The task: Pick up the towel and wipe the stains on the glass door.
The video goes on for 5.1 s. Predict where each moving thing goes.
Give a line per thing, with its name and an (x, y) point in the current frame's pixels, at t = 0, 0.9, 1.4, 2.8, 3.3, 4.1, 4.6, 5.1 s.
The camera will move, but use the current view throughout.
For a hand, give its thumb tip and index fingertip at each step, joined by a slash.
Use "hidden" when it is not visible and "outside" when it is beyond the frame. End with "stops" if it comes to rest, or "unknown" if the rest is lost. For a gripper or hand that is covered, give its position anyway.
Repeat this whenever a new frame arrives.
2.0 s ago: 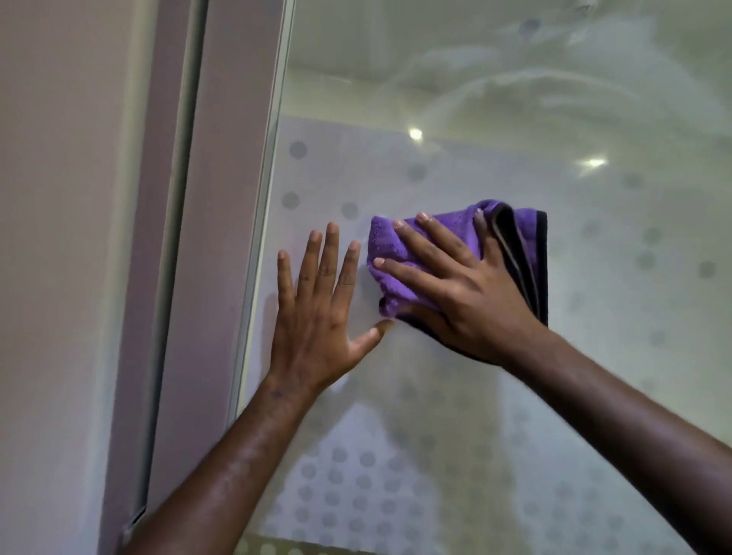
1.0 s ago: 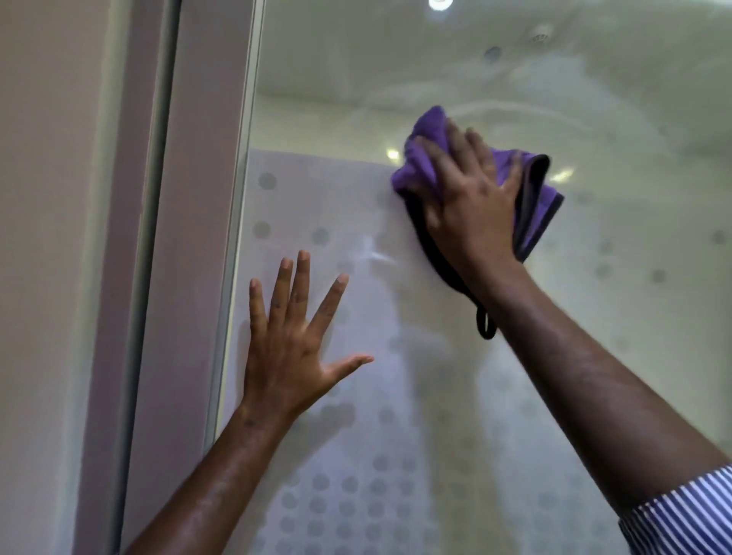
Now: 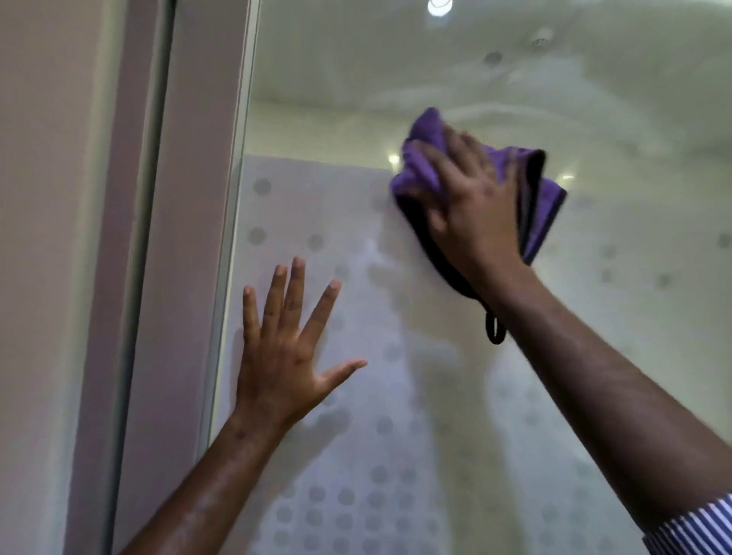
purple towel with black trim: (477, 204) (465, 314) (605, 251) (424, 327) (430, 384) (476, 354) (689, 334) (472, 260)
left hand: (360, 353)/(328, 280) (361, 352)/(330, 280) (361, 355)/(328, 281) (333, 425)/(295, 354) (335, 427)/(294, 354) (333, 421)/(292, 353) stops
right hand: (417, 189)/(421, 145) (397, 318)/(403, 273) (564, 200)/(589, 169) (390, 297)/(362, 266) (373, 408)/(361, 348) (400, 355)/(409, 301) (651, 289)/(690, 251) (401, 253)/(414, 205)

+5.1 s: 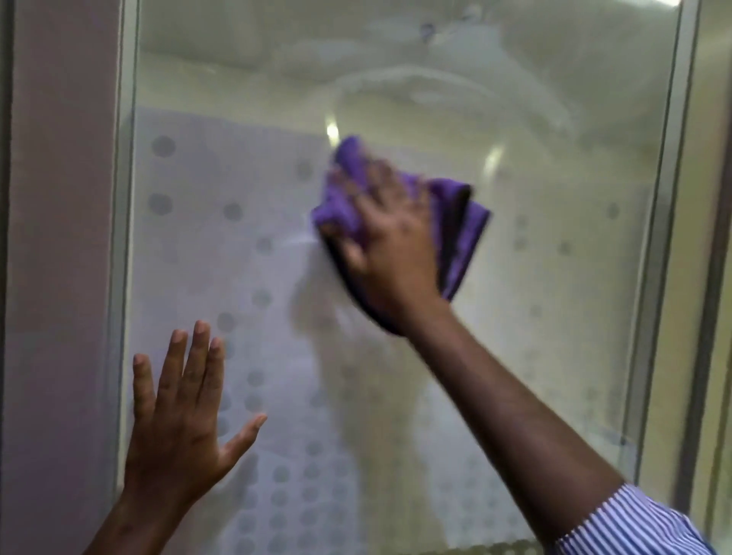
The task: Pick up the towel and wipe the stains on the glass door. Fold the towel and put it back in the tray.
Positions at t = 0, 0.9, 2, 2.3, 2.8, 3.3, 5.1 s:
purple towel with black trim: (398, 229) (463, 171) (523, 250) (430, 267) (326, 369) (444, 370) outside
left hand: (258, 403)/(208, 336) (259, 402)/(211, 337) (259, 400)/(211, 335) (260, 400)/(212, 334) (258, 400)/(210, 333) (260, 402)/(211, 337) outside
right hand: (325, 222)/(338, 171) (390, 141)/(402, 96) (488, 201)/(517, 169) (359, 239)/(371, 205) (271, 393)/(253, 362) (385, 341)/(403, 307) unknown

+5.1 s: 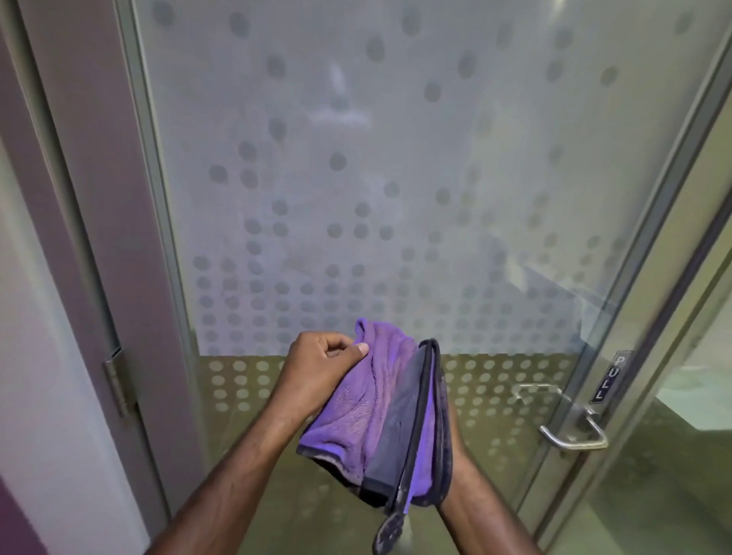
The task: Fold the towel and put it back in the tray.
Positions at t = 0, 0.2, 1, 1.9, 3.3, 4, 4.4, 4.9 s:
purple towel with black trim: (377, 418) (365, 432) (375, 411) (402, 363) (482, 367) (722, 414) outside outside
left hand: (362, 344)/(364, 360) (356, 352)/(355, 372) (342, 374)/(333, 354) (313, 322)/(327, 312) (414, 356)/(423, 343) (608, 360)/(607, 352) outside outside

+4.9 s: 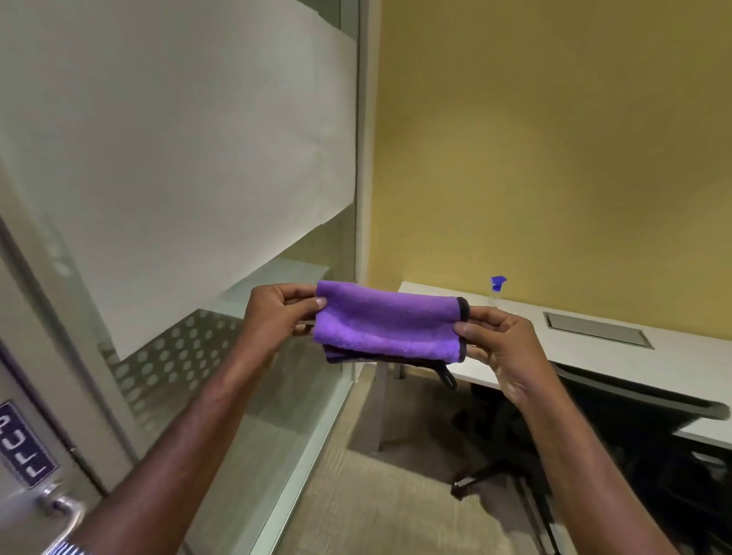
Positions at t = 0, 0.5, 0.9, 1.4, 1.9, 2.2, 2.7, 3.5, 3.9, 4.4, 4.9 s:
purple towel with black trim: (390, 325) (439, 274) (445, 255) (457, 283) (453, 311) (451, 319) stops
clear spray bottle with blue nozzle: (493, 299) (493, 299) (493, 299) (493, 299) (493, 299) (493, 299) (493, 299) (490, 301) (491, 292) (463, 279) (453, 295)
left hand: (323, 303)/(326, 290) (395, 262)/(396, 255) (415, 248)/(416, 244) (434, 280)/(434, 278) (432, 308)/(432, 309) (436, 315)/(433, 316) (436, 319)/(429, 318) (484, 311)/(483, 301) (486, 306)/(484, 293) (458, 300)/(454, 281) (450, 314)/(445, 300)
right hand: (454, 329)/(453, 310) (484, 282)/(485, 270) (480, 266)/(480, 258) (481, 290)/(482, 289) (472, 316)/(477, 319) (465, 323)/(470, 325) (459, 326)/(467, 324) (492, 298)/(499, 295) (492, 285)/(497, 282) (462, 276)/(466, 272) (450, 291)/(456, 287)

